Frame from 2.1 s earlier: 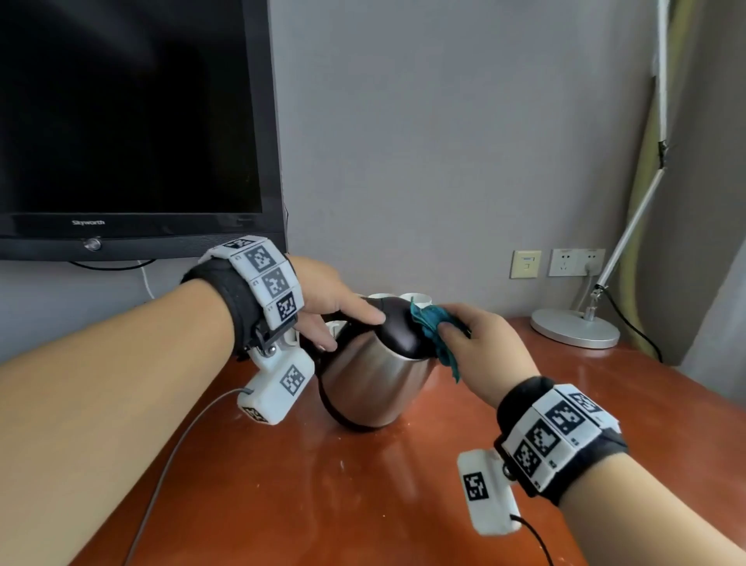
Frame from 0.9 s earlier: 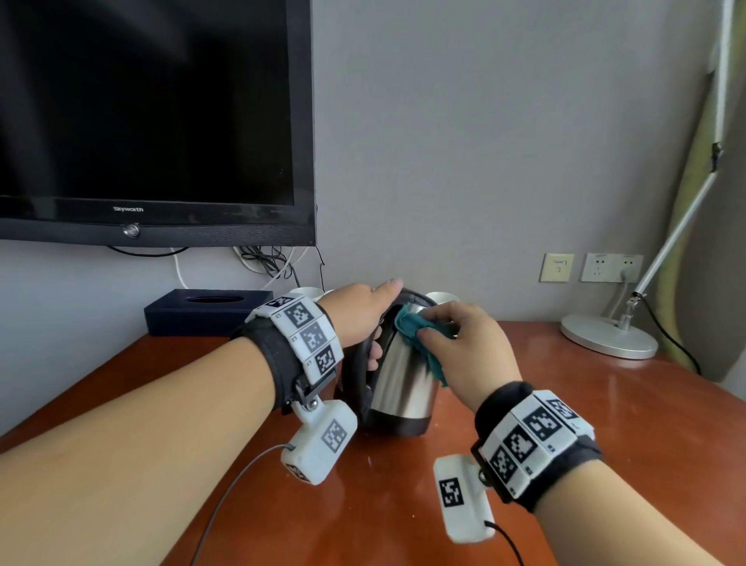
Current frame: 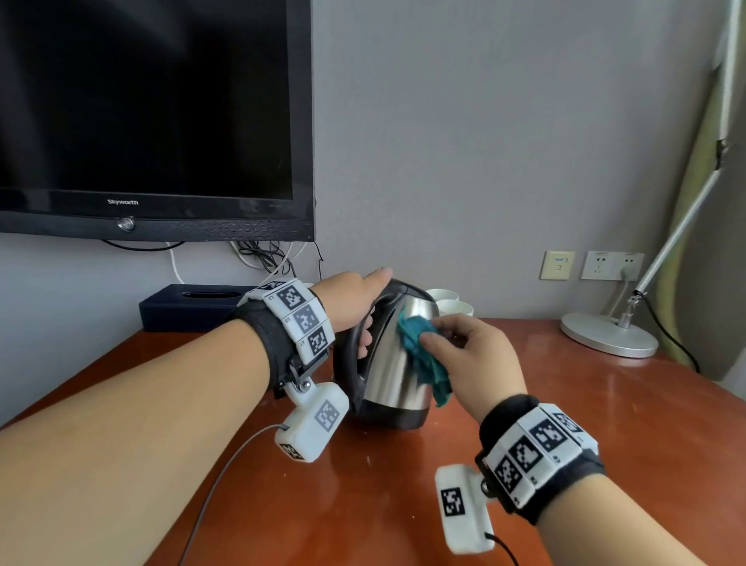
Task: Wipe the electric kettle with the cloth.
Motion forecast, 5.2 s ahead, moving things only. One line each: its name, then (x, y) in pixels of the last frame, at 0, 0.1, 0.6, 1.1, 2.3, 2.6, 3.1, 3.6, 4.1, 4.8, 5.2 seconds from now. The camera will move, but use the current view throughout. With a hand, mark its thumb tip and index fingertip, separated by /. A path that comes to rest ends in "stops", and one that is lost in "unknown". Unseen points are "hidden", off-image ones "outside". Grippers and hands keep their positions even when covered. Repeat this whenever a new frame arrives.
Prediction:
stainless steel electric kettle: (394, 358) (394, 358) (395, 352) (398, 359) (415, 369) (396, 355) (383, 381) (384, 381) (380, 382) (386, 383) (378, 382)
teal cloth: (424, 352) (439, 340) (434, 422) (474, 402) (520, 362) (518, 370) (492, 369) (466, 381) (416, 347) (419, 342) (446, 382)
left hand: (391, 269)/(374, 311) (391, 269)/(374, 312) (386, 264)/(371, 306) (412, 275)/(380, 311) (428, 330)/(436, 319) (411, 305)/(391, 296) (393, 289)/(357, 298) (384, 287)/(374, 277) (375, 285)/(373, 270) (392, 286)/(393, 269) (377, 286)/(384, 272)
right hand: (428, 333)/(428, 329) (445, 321)/(445, 320) (439, 385)/(434, 394) (478, 373)/(474, 379) (523, 329)/(501, 335) (520, 334)/(499, 340) (494, 335)/(478, 344) (465, 346)/(459, 350) (417, 321)/(398, 308) (415, 299)/(391, 296) (442, 347)/(418, 345)

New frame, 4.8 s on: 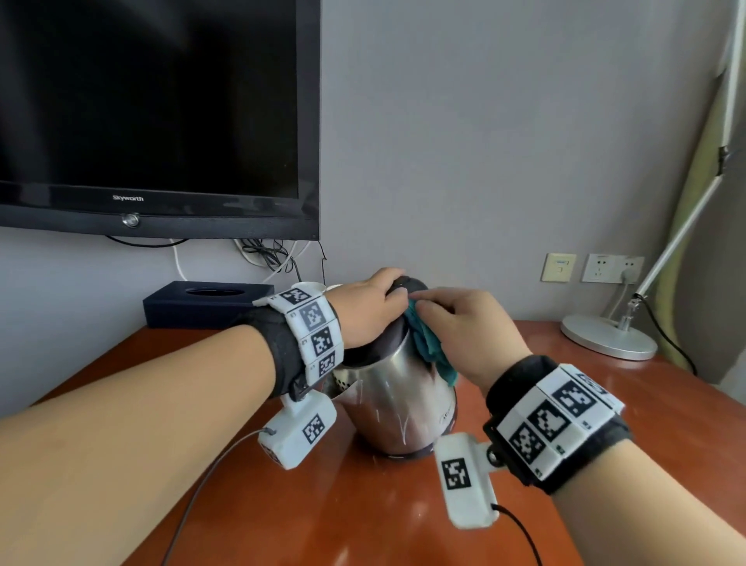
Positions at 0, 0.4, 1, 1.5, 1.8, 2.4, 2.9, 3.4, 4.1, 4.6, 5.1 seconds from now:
stainless steel electric kettle: (394, 383) (386, 382) (399, 382) (385, 377) (386, 377) (388, 370) (382, 371) (377, 366) (375, 366) (368, 377) (371, 377)
teal cloth: (429, 343) (453, 383) (429, 346) (451, 389) (418, 346) (448, 395) (388, 340) (436, 401) (422, 364) (430, 413) (429, 362)
left hand: (401, 287)/(402, 270) (386, 287)/(393, 273) (407, 286)/(410, 272) (379, 282)/(383, 270) (387, 282)/(386, 273) (380, 278)/(374, 275) (371, 295)/(370, 271) (371, 281)/(368, 287) (379, 279)/(364, 293) (379, 295)/(360, 305) (384, 291)/(355, 296)
right hand: (425, 301)/(401, 298) (450, 348)/(425, 346) (429, 308)/(404, 309) (450, 352)/(428, 361) (417, 310)/(394, 315) (449, 355)/(426, 353) (389, 314)/(375, 290) (439, 360)/(418, 357) (423, 333)/(412, 314) (428, 379)/(405, 377) (432, 336)/(408, 320)

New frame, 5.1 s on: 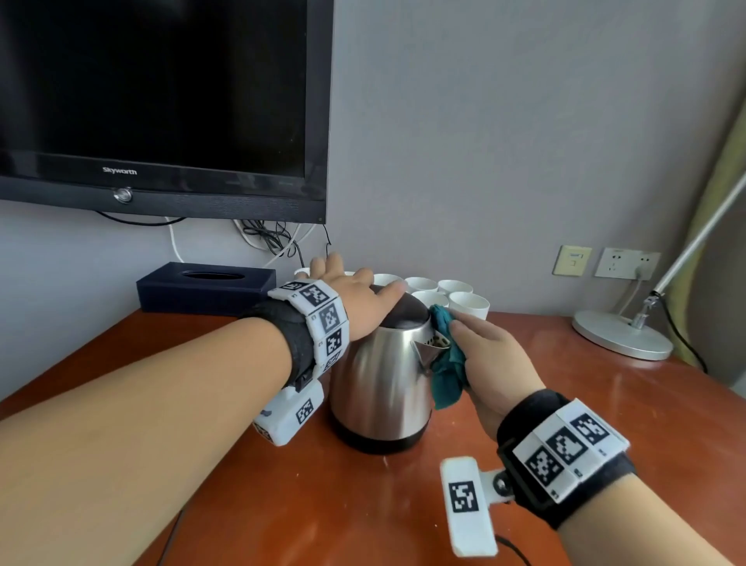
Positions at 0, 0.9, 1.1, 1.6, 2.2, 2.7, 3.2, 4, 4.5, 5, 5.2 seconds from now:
stainless steel electric kettle: (382, 373) (385, 364) (385, 364) (384, 361) (383, 357) (394, 371) (426, 376) (423, 374) (496, 373) (617, 363) (622, 349)
teal cloth: (446, 359) (432, 388) (430, 428) (432, 427) (471, 418) (447, 468) (535, 452) (514, 463) (580, 448) (723, 449) (715, 427)
left hand: (400, 281)/(366, 285) (411, 304)/(358, 294) (405, 306)/(357, 291) (403, 311)/(359, 292) (374, 321)/(334, 321) (396, 358)/(377, 357) (400, 323)/(404, 324) (417, 305)/(416, 327) (505, 311)/(496, 331) (620, 318)/(568, 321) (621, 319)/(575, 319)
right hand: (450, 332)/(426, 314) (439, 372)/(425, 371) (433, 408)/(425, 409) (432, 404)/(425, 410) (466, 401)/(447, 388) (447, 456)/(418, 434) (530, 421)/(516, 427) (469, 384)/(483, 408) (555, 358)/(563, 387) (692, 368)/(690, 378) (698, 354)/(691, 355)

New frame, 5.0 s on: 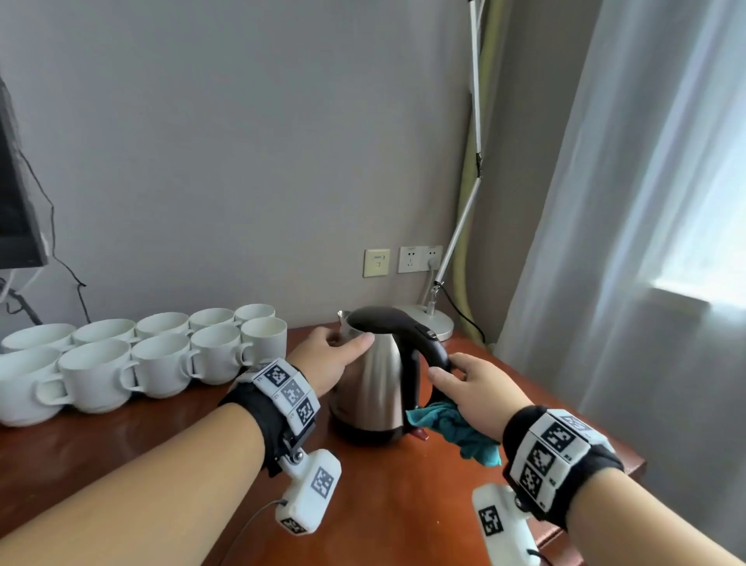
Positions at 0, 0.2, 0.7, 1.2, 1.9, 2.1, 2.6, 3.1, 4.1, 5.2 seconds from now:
stainless steel electric kettle: (375, 375) (387, 355) (400, 331) (401, 321) (401, 321) (401, 321) (408, 326) (389, 343) (393, 352) (384, 342)
teal cloth: (455, 429) (457, 406) (449, 385) (439, 370) (437, 363) (445, 364) (452, 365) (472, 393) (445, 400) (426, 362)
left hand: (375, 330)/(349, 335) (386, 325)/(360, 328) (375, 345)/(364, 335) (349, 333)/(350, 343) (354, 320)/(358, 341) (375, 293)/(359, 305) (382, 312)/(375, 311) (381, 299)/(367, 303) (379, 306)/(355, 311) (352, 305)/(335, 318)
right hand: (430, 363)/(431, 371) (441, 345)/(438, 346) (442, 358)/(440, 362) (438, 343)/(437, 352) (442, 336)/(435, 341) (448, 343)/(444, 347) (464, 348)/(460, 352) (469, 371)/(467, 366) (440, 378)/(437, 375) (420, 353)/(419, 351)

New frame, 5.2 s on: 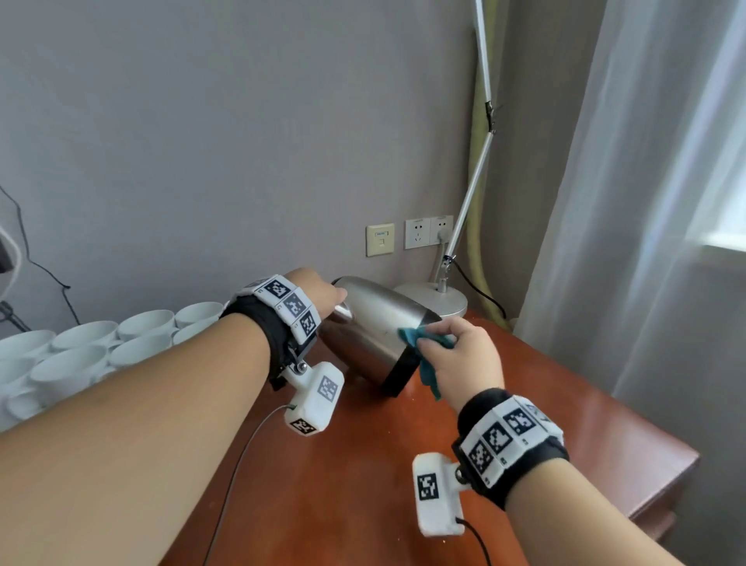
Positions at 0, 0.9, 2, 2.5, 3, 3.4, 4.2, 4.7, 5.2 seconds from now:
stainless steel electric kettle: (379, 331) (392, 347) (384, 345) (367, 351) (380, 316) (397, 313) (361, 355) (370, 370) (378, 366)
teal cloth: (427, 354) (462, 370) (417, 345) (476, 370) (455, 374) (488, 358) (457, 349) (435, 323) (436, 423)
left hand: (341, 291)/(323, 308) (341, 328)/(311, 325) (358, 315)/(323, 325) (301, 335)/(304, 342) (307, 319)/(313, 325) (310, 287)/(306, 305) (330, 289)/(299, 299) (349, 303)/(321, 312) (358, 321)/(331, 330)
right hand: (420, 343)/(418, 341) (448, 337)/(441, 342) (442, 349)/(413, 326) (487, 367)/(470, 343) (454, 364)/(438, 353) (491, 347)/(472, 324) (484, 352)/(452, 341) (458, 326)/(417, 303) (440, 405)/(429, 407)

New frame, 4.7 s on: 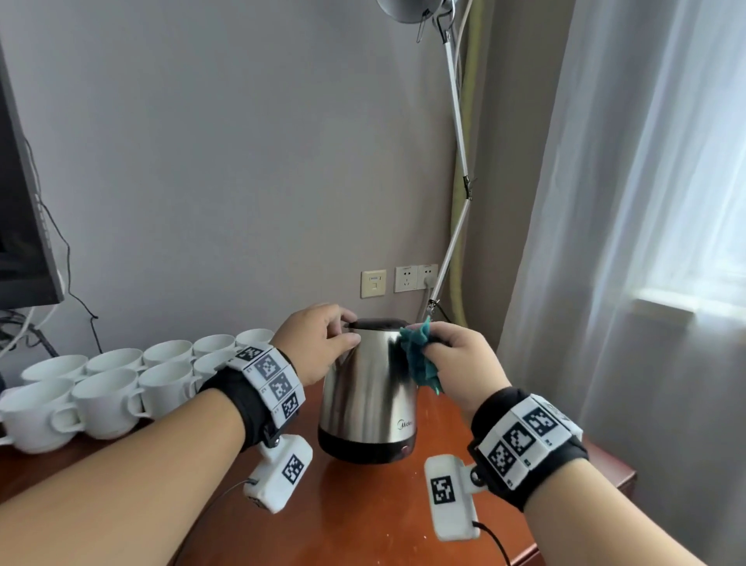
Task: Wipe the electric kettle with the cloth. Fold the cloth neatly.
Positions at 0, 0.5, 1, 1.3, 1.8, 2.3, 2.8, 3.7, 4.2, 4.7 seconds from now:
stainless steel electric kettle: (369, 390) (375, 388) (385, 373) (386, 366) (395, 347) stops
teal cloth: (420, 355) (420, 442) (421, 436) (410, 432) (409, 416) (410, 404) (412, 411) (303, 488) (288, 505) (282, 510)
left hand: (352, 338)/(331, 343) (358, 353)/(337, 359) (362, 343)/(341, 349) (356, 343)/(355, 373) (365, 333)/(372, 350) (358, 336)/(363, 350) (344, 363)/(354, 385) (277, 477)/(281, 453) (276, 467)/(282, 459) (252, 442)/(265, 447)
right hand: (437, 357)/(406, 339) (423, 425)/(415, 429) (424, 418)/(416, 422) (415, 411)/(404, 412) (419, 400)/(408, 375) (422, 392)/(419, 370) (422, 392)/(418, 389) (326, 451)/(310, 454) (322, 454)/(318, 463) (312, 452)/(311, 464)

